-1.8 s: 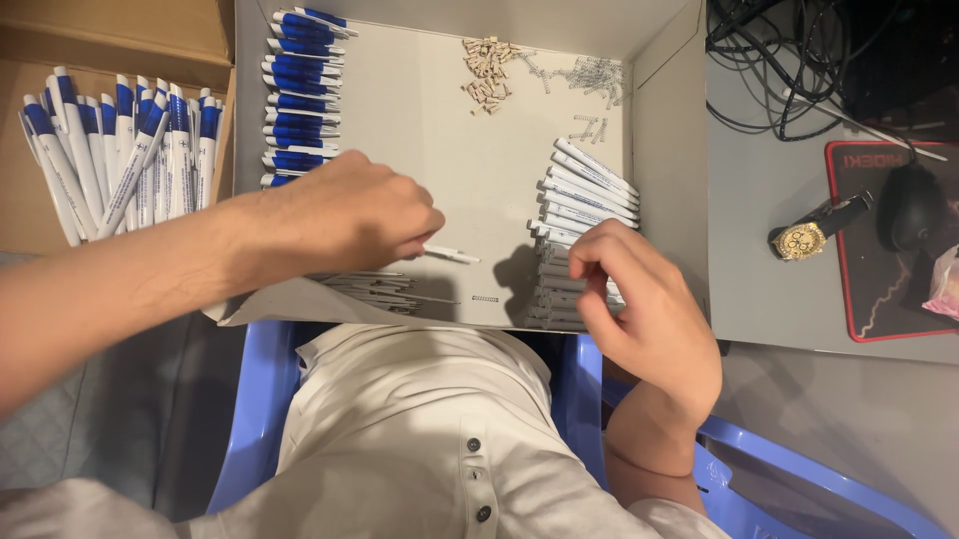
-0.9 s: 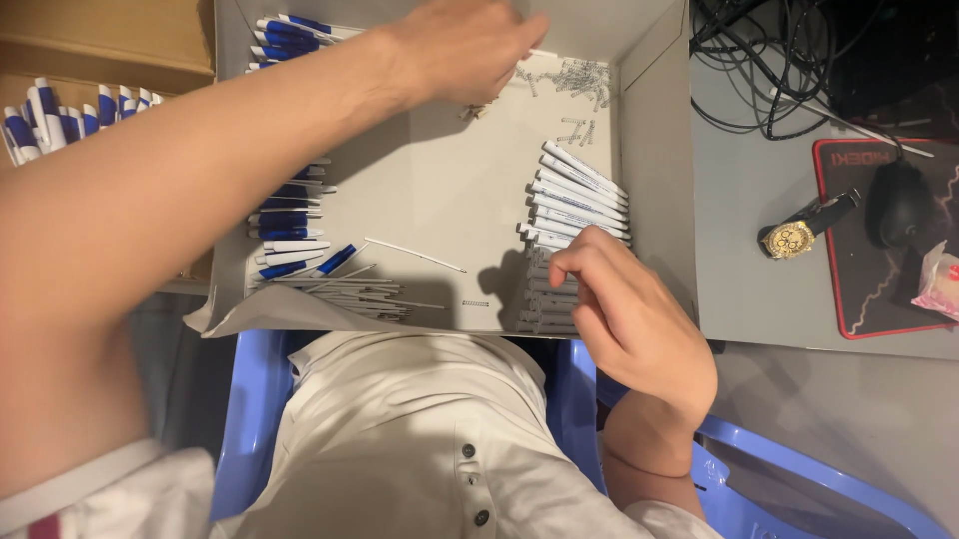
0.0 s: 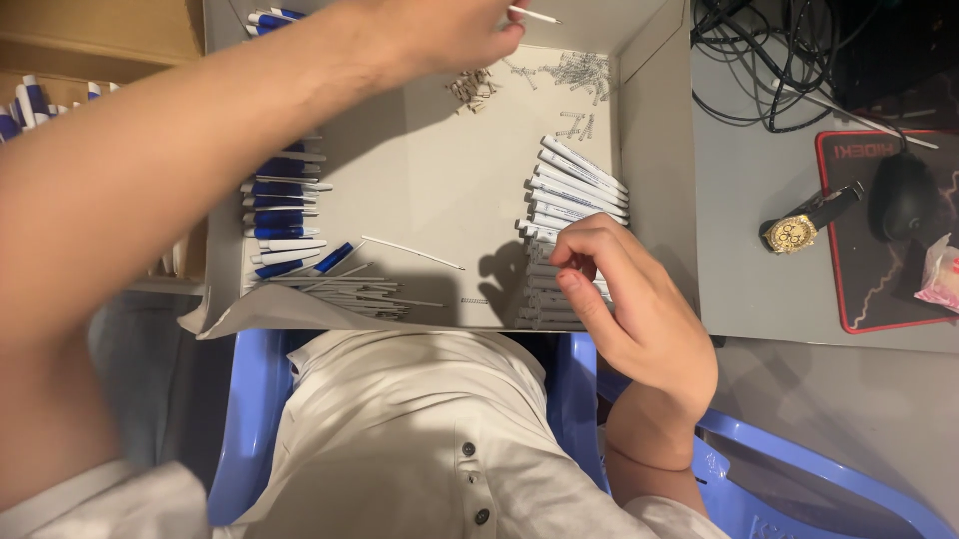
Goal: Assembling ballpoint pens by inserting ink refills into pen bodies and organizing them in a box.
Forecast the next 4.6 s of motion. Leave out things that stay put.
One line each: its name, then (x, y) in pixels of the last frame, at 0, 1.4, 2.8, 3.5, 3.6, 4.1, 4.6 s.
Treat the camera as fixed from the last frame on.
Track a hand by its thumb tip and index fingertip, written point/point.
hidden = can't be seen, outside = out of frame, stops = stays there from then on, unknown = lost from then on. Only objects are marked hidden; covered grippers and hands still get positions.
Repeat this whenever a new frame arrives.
thin white ink refill: (518, 10) (472, 105) (513, 71) (518, 89) (520, 90) (511, 112) (488, 161)
left hand: (510, 27)/(509, 27) (470, 118)/(454, 110) (564, 131)/(561, 137) (570, 148)/(562, 151) (573, 155)/(563, 156) (563, 184)/(560, 168) (524, 169)/(524, 165)
right hand: (569, 270)/(558, 264) (581, 282)/(561, 285) (577, 167)/(553, 163) (563, 185)/(539, 179) (560, 188)/(538, 192) (559, 189)/(547, 199) (559, 187)/(556, 198)

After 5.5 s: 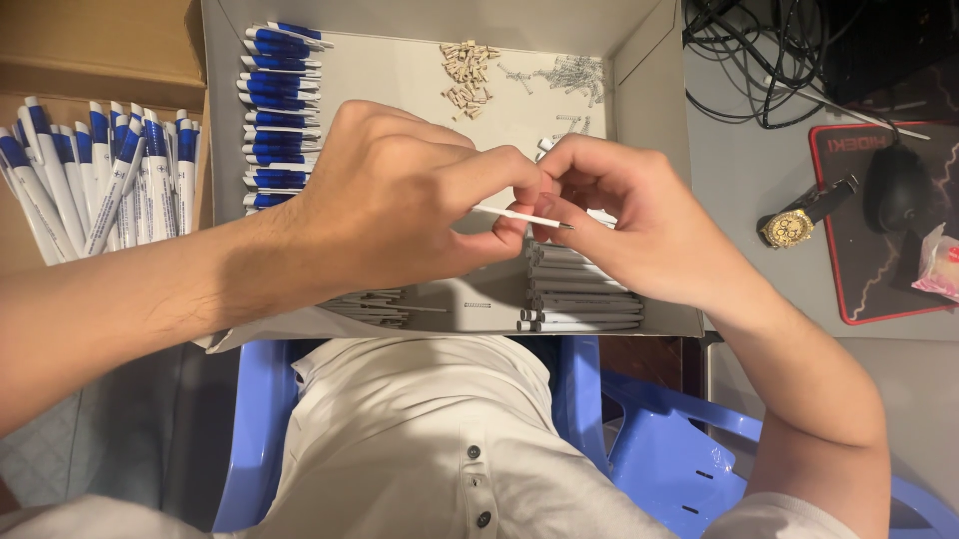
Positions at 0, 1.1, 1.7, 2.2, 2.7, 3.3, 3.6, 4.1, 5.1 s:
thin white ink refill: (506, 214) (482, 192) (503, 206) (506, 209) (508, 192) (460, 144) (421, 121) (455, 132) hidden
small metal spring: hidden (576, 219) (568, 227) (551, 218) (525, 193) (486, 142) (444, 120) (478, 136) hidden
white pen barrel: hidden (567, 158) (567, 158) (567, 158) (554, 152) (546, 149) (545, 136) (531, 158) (550, 147)
left hand: (500, 191)/(534, 190) (518, 194)/(489, 179) (516, 193)/(442, 213) (519, 196)/(443, 216) (516, 192)/(482, 193) (451, 148)/(447, 139) (403, 122)/(384, 126) (441, 131)/(425, 129) (374, 158)/(351, 139)
right hand: (525, 207)/(530, 214) (589, 219)/(586, 241) (582, 226)/(581, 248) (576, 221)/(578, 245) (545, 181)/(547, 202) (564, 143)/(579, 156) (556, 146)/(571, 151) (526, 171)/(530, 154) (530, 165)/(521, 181)

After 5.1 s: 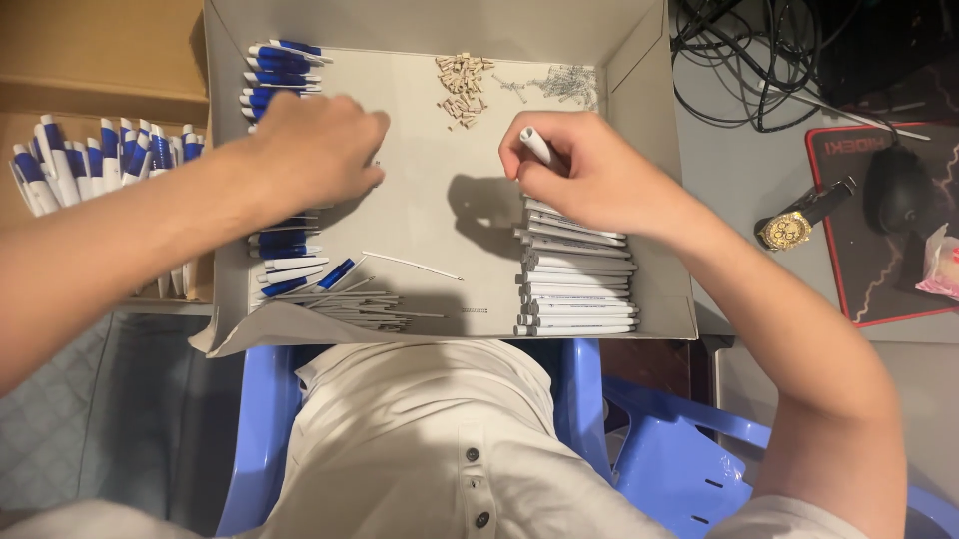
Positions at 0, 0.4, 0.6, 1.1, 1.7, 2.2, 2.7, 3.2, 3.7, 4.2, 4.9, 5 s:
white pen barrel: (544, 153) (534, 199) (529, 212) (524, 206) (521, 203) (517, 200) (517, 202) (516, 203) (514, 205) (512, 213) stops
small beige click piece: hidden hidden hidden hidden hidden (489, 183) (499, 197) (501, 197) (498, 200) (492, 207) stops
blue and white pen top: (334, 275) (334, 275) (334, 275) (334, 275) (334, 275) (334, 275) (334, 275) (334, 275) (334, 275) (348, 263) (445, 216) (454, 218)
left hand: (376, 166)/(354, 149) (363, 169)/(386, 164) (444, 131)/(465, 123) (454, 97)/(465, 101) (444, 107)/(465, 96) (478, 183)/(484, 189) (485, 195)/(496, 204) (499, 206)/(495, 205) (368, 243)/(350, 231) (346, 264)/(323, 253) (451, 228)/(430, 209) (461, 228)/(439, 207)
right hand: (525, 170)/(517, 185) (528, 213)/(522, 226) (528, 227)/(523, 236) (541, 216)/(528, 223) (541, 217)/(519, 225) (535, 216)/(509, 223) (533, 214)/(520, 224) (532, 214)/(498, 221) (539, 217)/(495, 229) (544, 231)/(498, 234) (542, 237)/(496, 236) (541, 240)/(498, 239)

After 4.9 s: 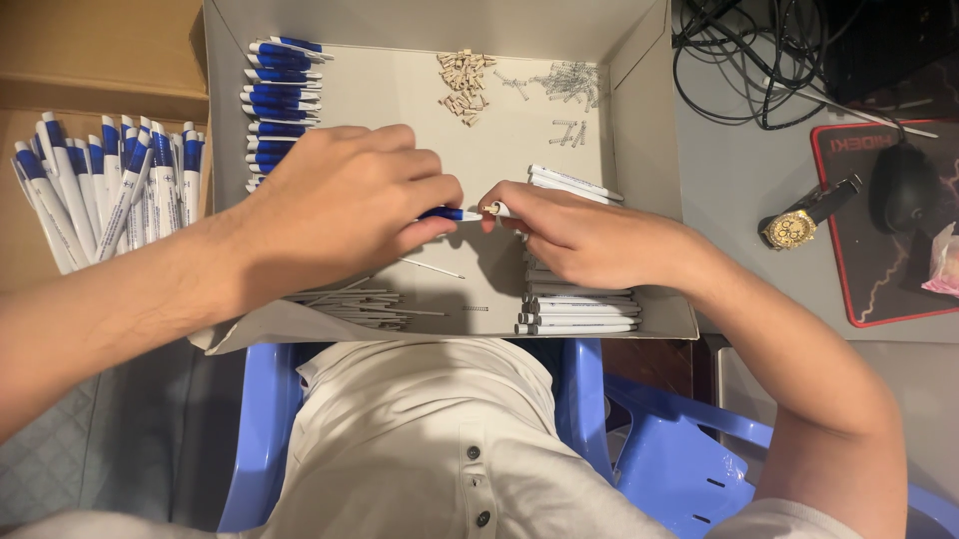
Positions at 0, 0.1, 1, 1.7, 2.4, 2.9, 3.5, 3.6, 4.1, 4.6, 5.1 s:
white pen barrel: (511, 214) (511, 214) (503, 227) (529, 218) (488, 250) (493, 235) (490, 234) (491, 233) (487, 239) (494, 238) (481, 243)
blue and white pen top: (445, 214) (453, 216) (477, 225) (455, 229) hidden hidden hidden hidden hidden hidden (375, 259)
left hand: (452, 226)/(430, 207) (461, 226)/(440, 206) (477, 235)/(453, 209) (473, 230)/(474, 215) (441, 266)/(453, 250) (449, 267)/(449, 240) (432, 246)/(439, 241) (428, 242)/(435, 243) (438, 272)/(439, 240) (434, 248)/(438, 246) (438, 267)/(439, 234)
right hand: (543, 236)/(496, 235) (542, 239)/(498, 237) (531, 248)/(483, 244) (525, 234)/(458, 178) (545, 244)/(527, 246) (547, 231)/(531, 232) (546, 226)/(529, 219) (546, 235)/(540, 208) (545, 230)/(536, 232) (536, 241)/(533, 209) (532, 245)/(520, 256)

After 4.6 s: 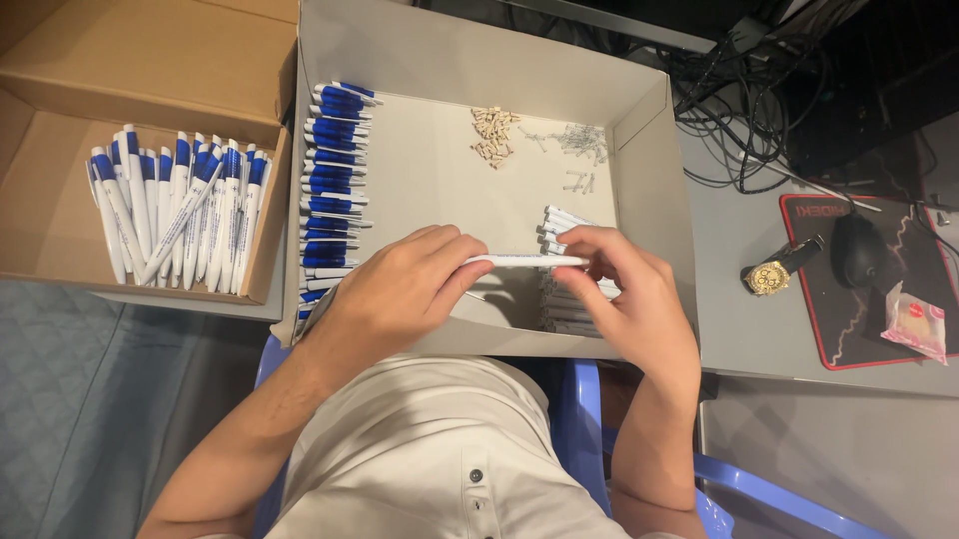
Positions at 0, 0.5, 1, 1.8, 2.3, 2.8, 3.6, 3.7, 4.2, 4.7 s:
white pen barrel: (529, 260) (519, 263) (523, 264) (515, 266) (526, 270) (514, 259) (114, 96) (115, 113) (131, 215) hidden
blue and white pen top: hidden (452, 262) hidden hidden hidden (420, 271) hidden hidden hidden hidden
left hand: (479, 265)/(479, 265) (483, 281)/(486, 252) (483, 264)/(480, 266) (487, 279)/(489, 259) (493, 275)/(488, 271) (466, 284)/(460, 253) (5, 42)/(19, 41) (22, 58)/(38, 66) (127, 53)/(147, 66) (225, 133)/(204, 109)
right hand: (563, 267)/(563, 239) (562, 268)/(550, 278) (563, 269)/(551, 263) (562, 269)/(546, 279) (555, 278)/(538, 276) (585, 276)/(564, 221) (658, 303)/(628, 259) (655, 303)/(623, 257) (655, 303)/(612, 254) (651, 302)/(606, 257)

